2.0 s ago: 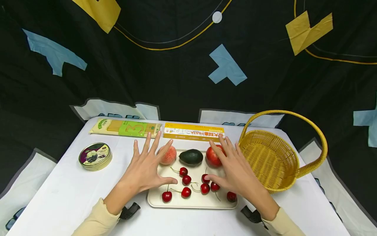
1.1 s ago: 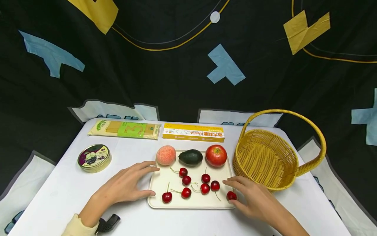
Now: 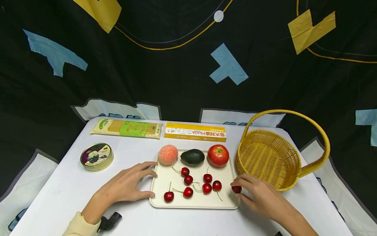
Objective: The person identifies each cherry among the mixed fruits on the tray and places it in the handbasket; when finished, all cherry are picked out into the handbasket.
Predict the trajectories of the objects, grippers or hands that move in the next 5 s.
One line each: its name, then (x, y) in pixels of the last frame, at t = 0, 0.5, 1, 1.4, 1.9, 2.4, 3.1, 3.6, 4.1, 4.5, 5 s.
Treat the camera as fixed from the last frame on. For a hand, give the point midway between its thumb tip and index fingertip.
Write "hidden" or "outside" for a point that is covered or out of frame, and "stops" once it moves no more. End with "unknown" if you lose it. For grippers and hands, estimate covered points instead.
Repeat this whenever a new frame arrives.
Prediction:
red cherry: (237, 189) (248, 164) (254, 156) (257, 156) (256, 155) (253, 155) stops
right hand: (229, 191) (240, 167) (249, 159) (250, 156) (248, 156) (246, 156) (247, 155) (247, 154) (234, 163) (219, 179) (213, 189)

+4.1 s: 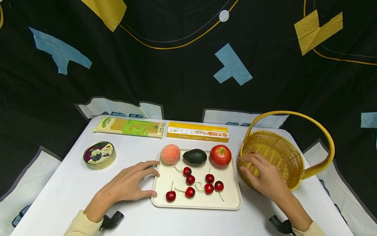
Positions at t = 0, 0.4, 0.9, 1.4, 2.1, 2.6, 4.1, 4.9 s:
red cherry: (219, 186) (219, 186) (219, 187) (218, 189) (228, 180) (241, 168) (254, 159) (255, 159)
right hand: (236, 164) (221, 179) (214, 189) (213, 191) (224, 183) (236, 170) (246, 159) (248, 159)

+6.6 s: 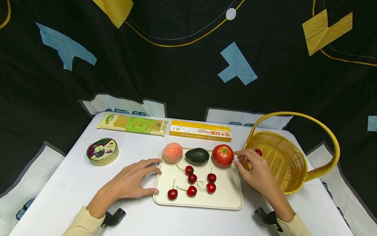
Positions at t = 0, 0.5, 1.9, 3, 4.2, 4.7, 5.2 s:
red cherry: (211, 178) (211, 178) (215, 176) (252, 158) (256, 162) stops
right hand: (229, 158) (213, 170) (209, 177) (246, 160) (249, 162) stops

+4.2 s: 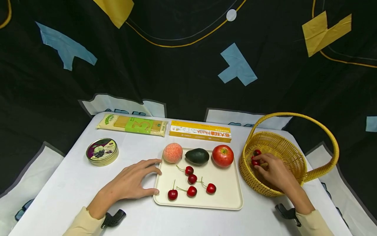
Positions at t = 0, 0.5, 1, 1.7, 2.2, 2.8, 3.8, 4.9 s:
red cherry: (211, 189) (211, 189) (211, 189) (211, 189) (211, 189) (211, 189) (213, 185) (247, 162)
right hand: (249, 162) (250, 161) (249, 161) (244, 153) (225, 163) (207, 180) (206, 187) (242, 164)

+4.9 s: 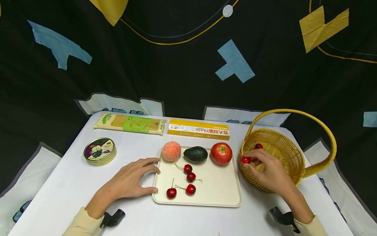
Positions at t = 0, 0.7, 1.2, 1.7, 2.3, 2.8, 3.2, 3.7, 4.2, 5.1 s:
red cherry: (246, 160) (254, 158) (255, 161) (254, 161) stops
right hand: (240, 161) (248, 160) (248, 161) (247, 161) (246, 159) (246, 157) (242, 152) (222, 157) (201, 168) (187, 181)

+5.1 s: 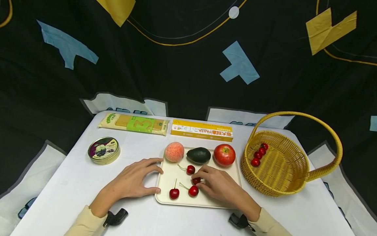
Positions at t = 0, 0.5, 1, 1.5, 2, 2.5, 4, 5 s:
red cherry: (196, 180) (202, 175) (219, 168) (241, 162) (254, 157) (258, 160) (253, 165) hidden
right hand: (190, 182) (196, 177) (213, 170) (234, 164) (248, 159) (251, 161) (247, 165) (228, 159)

